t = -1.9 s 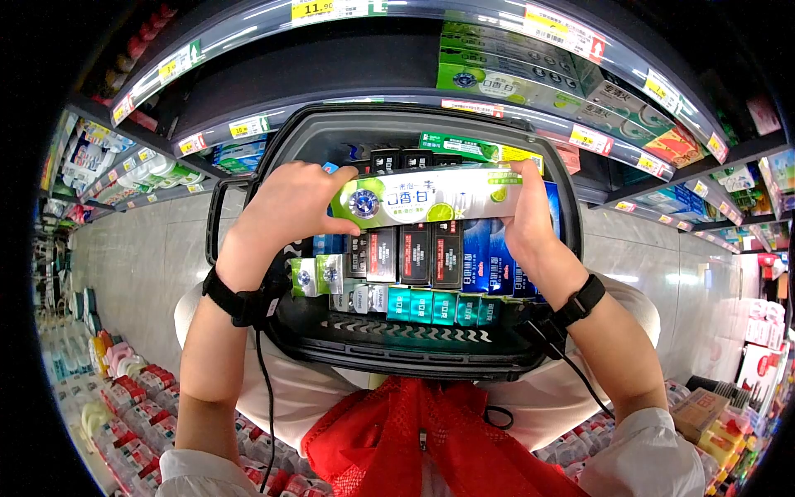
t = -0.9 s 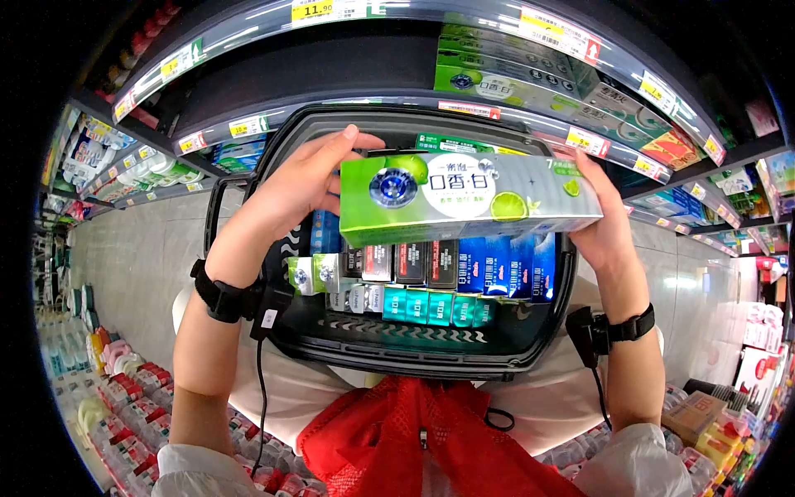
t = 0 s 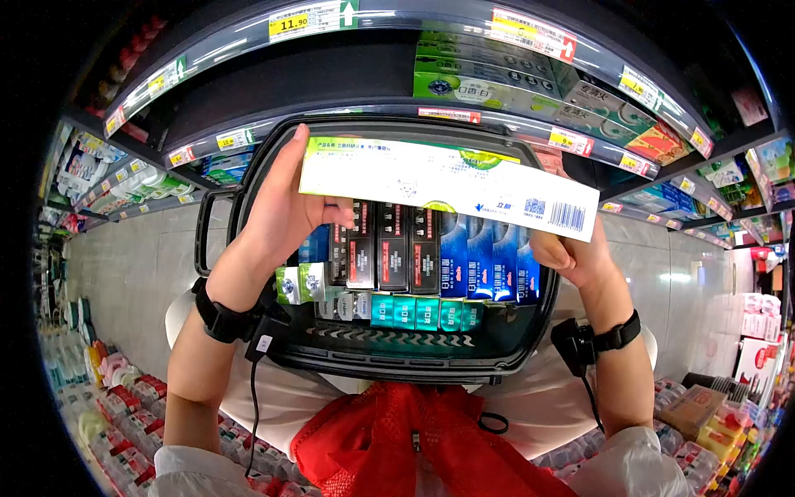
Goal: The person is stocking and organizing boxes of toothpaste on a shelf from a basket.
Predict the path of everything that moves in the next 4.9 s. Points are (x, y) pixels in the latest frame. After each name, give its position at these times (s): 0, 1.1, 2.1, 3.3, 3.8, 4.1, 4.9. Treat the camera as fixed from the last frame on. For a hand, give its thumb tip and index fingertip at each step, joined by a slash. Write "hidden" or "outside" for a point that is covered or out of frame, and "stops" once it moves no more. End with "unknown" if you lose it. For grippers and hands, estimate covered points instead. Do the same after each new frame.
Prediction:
green and silver lime toothpaste box: (447, 184) (431, 156) (435, 129) (444, 74) (468, 45) (477, 47) (472, 52)
left hand: (301, 125)/(363, 145) (323, 160)/(304, 204) (318, 146)/(359, 148) (343, 84)/(351, 80) (424, 39)/(405, 20) (431, 35)/(409, 15) (426, 24)/(402, 3)
right hand: (564, 173)/(533, 212) (558, 125)/(517, 116) (550, 106)/(514, 132) (579, 127)/(557, 114) (607, 131)/(578, 119) (625, 143)/(596, 127) (619, 140)/(591, 126)

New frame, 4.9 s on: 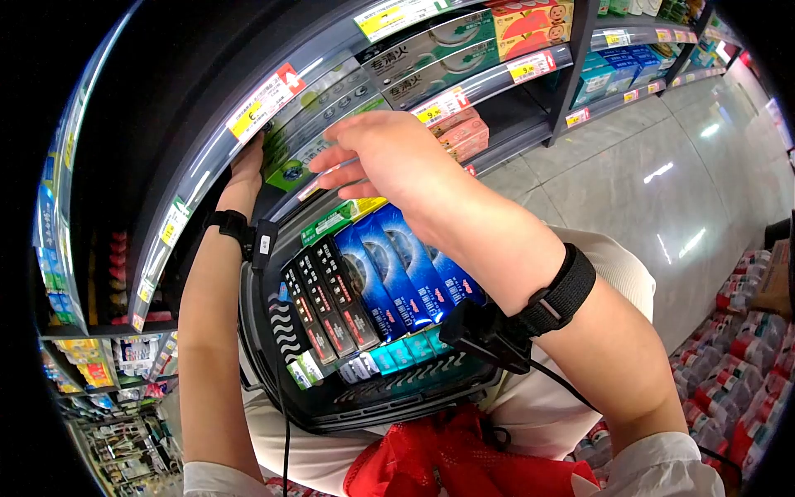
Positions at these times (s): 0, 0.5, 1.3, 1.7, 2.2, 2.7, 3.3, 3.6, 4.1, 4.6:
green and silver lime toothpaste box: (312, 365) (312, 365) (318, 367) (295, 362) (217, 365) (247, 305) (259, 259) (257, 272) (242, 331) (226, 376)
left hand: (261, 125)/(238, 124) (250, 194)/(249, 175) (317, 379)/(306, 351) (291, 379)/(283, 353) (175, 368)/(175, 336) (189, 309)/(207, 298) (204, 291)/(236, 284) (200, 303)/(234, 303) (167, 372)/(212, 334) (171, 403)/(211, 366)
right hand: (344, 125)/(327, 137) (334, 139)/(323, 148) (297, 205)/(302, 204) (299, 216)/(301, 216) (295, 232)/(298, 232) (256, 260)/(276, 271) (282, 163)/(295, 193) (289, 174)/(301, 205) (284, 184)/(276, 241) (208, 296)/(259, 312)

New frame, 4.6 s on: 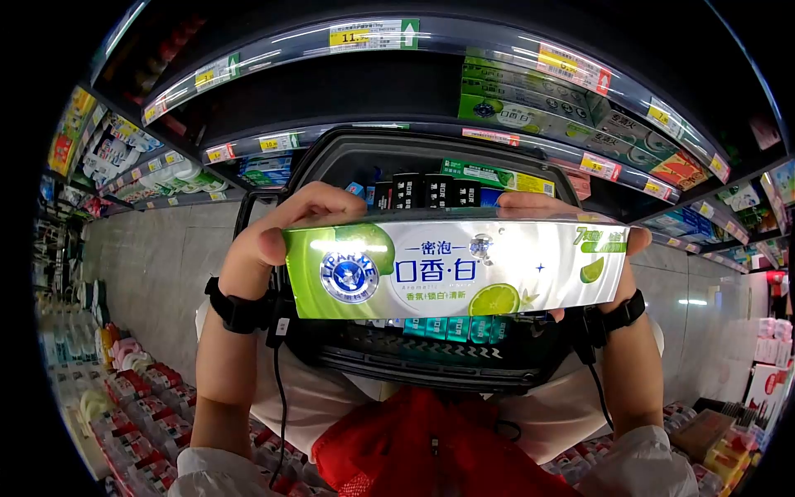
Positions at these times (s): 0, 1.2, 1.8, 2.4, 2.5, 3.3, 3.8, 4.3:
left hand: (242, 245)/(312, 224) (252, 252)/(318, 232) (257, 254)/(319, 235) (258, 249)/(328, 237) (258, 243)/(334, 238) (259, 251)/(320, 235) (262, 250)/(330, 238) (256, 251)/(319, 232)
right hand: (671, 226)/(500, 218) (677, 229)/(527, 179) stops

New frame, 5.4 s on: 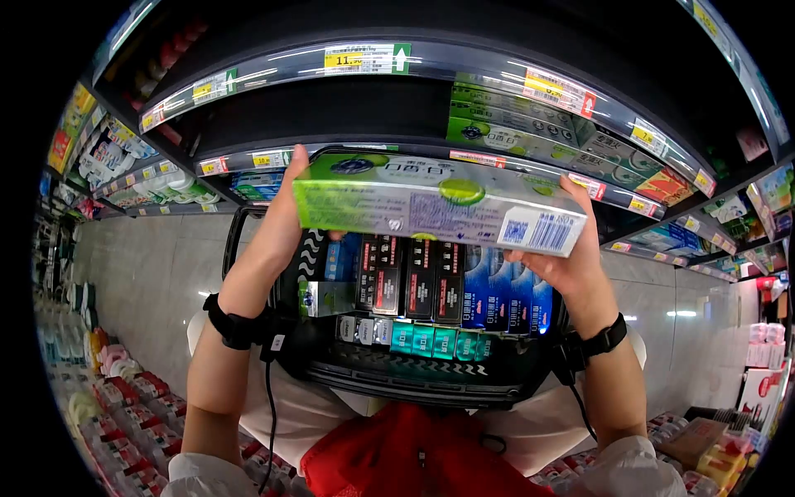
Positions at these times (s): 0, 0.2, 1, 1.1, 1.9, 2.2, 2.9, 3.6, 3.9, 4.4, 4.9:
green and silver lime toothpaste box: (440, 199) (447, 211) (473, 200) (479, 189) (449, 217) (456, 218) (500, 109) (518, 106) (511, 102) (511, 104) (520, 109)
left hand: (297, 141)/(350, 166) (327, 151)/(370, 159) (405, 215)/(447, 242) (416, 241)/(429, 221) (371, 243)/(384, 190) (378, 240)/(375, 203) (433, 114)/(421, 84) (471, 96)/(453, 78) (472, 92)/(450, 74) (459, 88)/(449, 78) (456, 97)/(452, 87)
right hand: (569, 169)/(505, 182) (561, 174)/(522, 202) (519, 179)/(480, 199) (551, 165)/(492, 173) (485, 212)/(489, 180) (488, 233)/(502, 185) (565, 230)/(584, 204) (554, 243)/(577, 204) (549, 242)/(574, 210) (528, 229)/(554, 195) (496, 211)/(522, 183)

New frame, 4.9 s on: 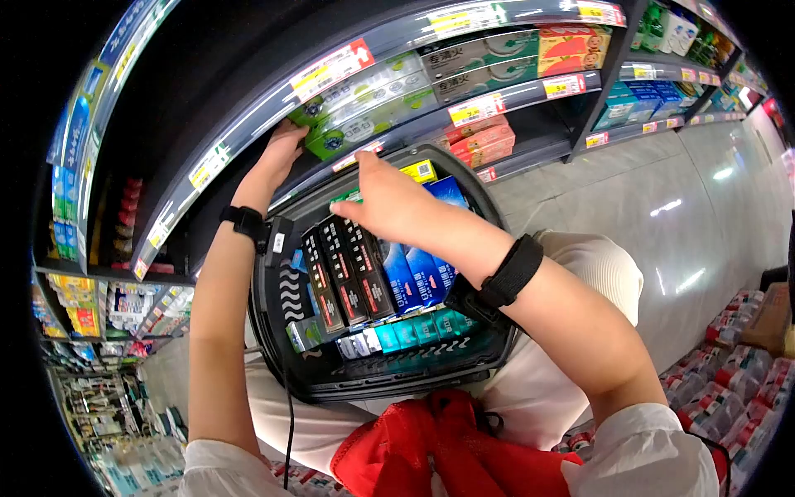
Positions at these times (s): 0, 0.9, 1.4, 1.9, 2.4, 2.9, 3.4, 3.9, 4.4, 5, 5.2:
green and silver lime toothpaste box: (358, 92) (339, 98) stops
green and silver lime toothpaste box: (308, 333) (303, 326) (214, 303) (261, 267) (280, 218) (271, 241) (276, 253) (248, 254) (252, 250) (267, 239) (278, 230)
left hand: (306, 124)/(305, 116) (296, 345)/(295, 316) (207, 296)/(198, 271) (194, 254)/(219, 249) (218, 228)/(257, 237) (195, 244)/(250, 252) (193, 251)/(244, 250) (180, 268)/(220, 243) (186, 253)/(228, 239) (215, 245)/(241, 243) (221, 243)/(247, 240)
right hand: (338, 205)/(362, 162) (334, 235)/(345, 202) (333, 240)/(343, 208) (298, 199)/(302, 230) (324, 119)/(322, 137) (324, 127)/(316, 170) (339, 140)/(313, 177) (282, 187)/(287, 187) (294, 198)/(289, 192) (303, 168)/(303, 175) (329, 148)/(328, 149)

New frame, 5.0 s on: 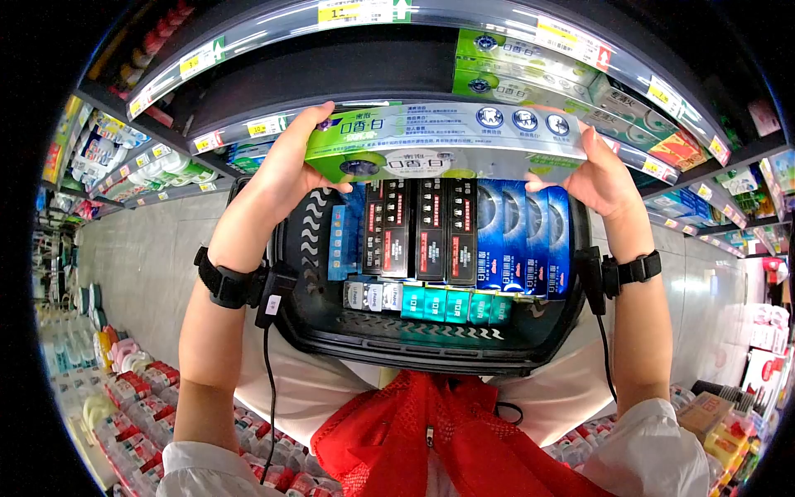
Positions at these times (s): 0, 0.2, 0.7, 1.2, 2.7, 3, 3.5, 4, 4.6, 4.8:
green and silver lime toothpaste box: (445, 142) (451, 139) (455, 187) (460, 185) (455, 180) (443, 168) (451, 156) (459, 158) (496, 159) (506, 151)
left hand: (329, 101)/(356, 120) (346, 102)/(370, 121) (389, 156)/(399, 173) (391, 155)/(393, 170) (390, 138)/(405, 163) (362, 117)/(385, 152) (359, 118)/(376, 161) (365, 135)/(377, 172) (404, 165)/(430, 201) (416, 168)/(438, 203)
right hand: (591, 126)/(527, 111) (577, 116)/(545, 105) (529, 150)/(517, 161) (529, 152)/(517, 162) (531, 144)/(520, 157) (527, 151)/(513, 177) (546, 156)/(520, 201) (555, 157)/(535, 187) (591, 116)/(585, 169) (598, 110)/(589, 159)

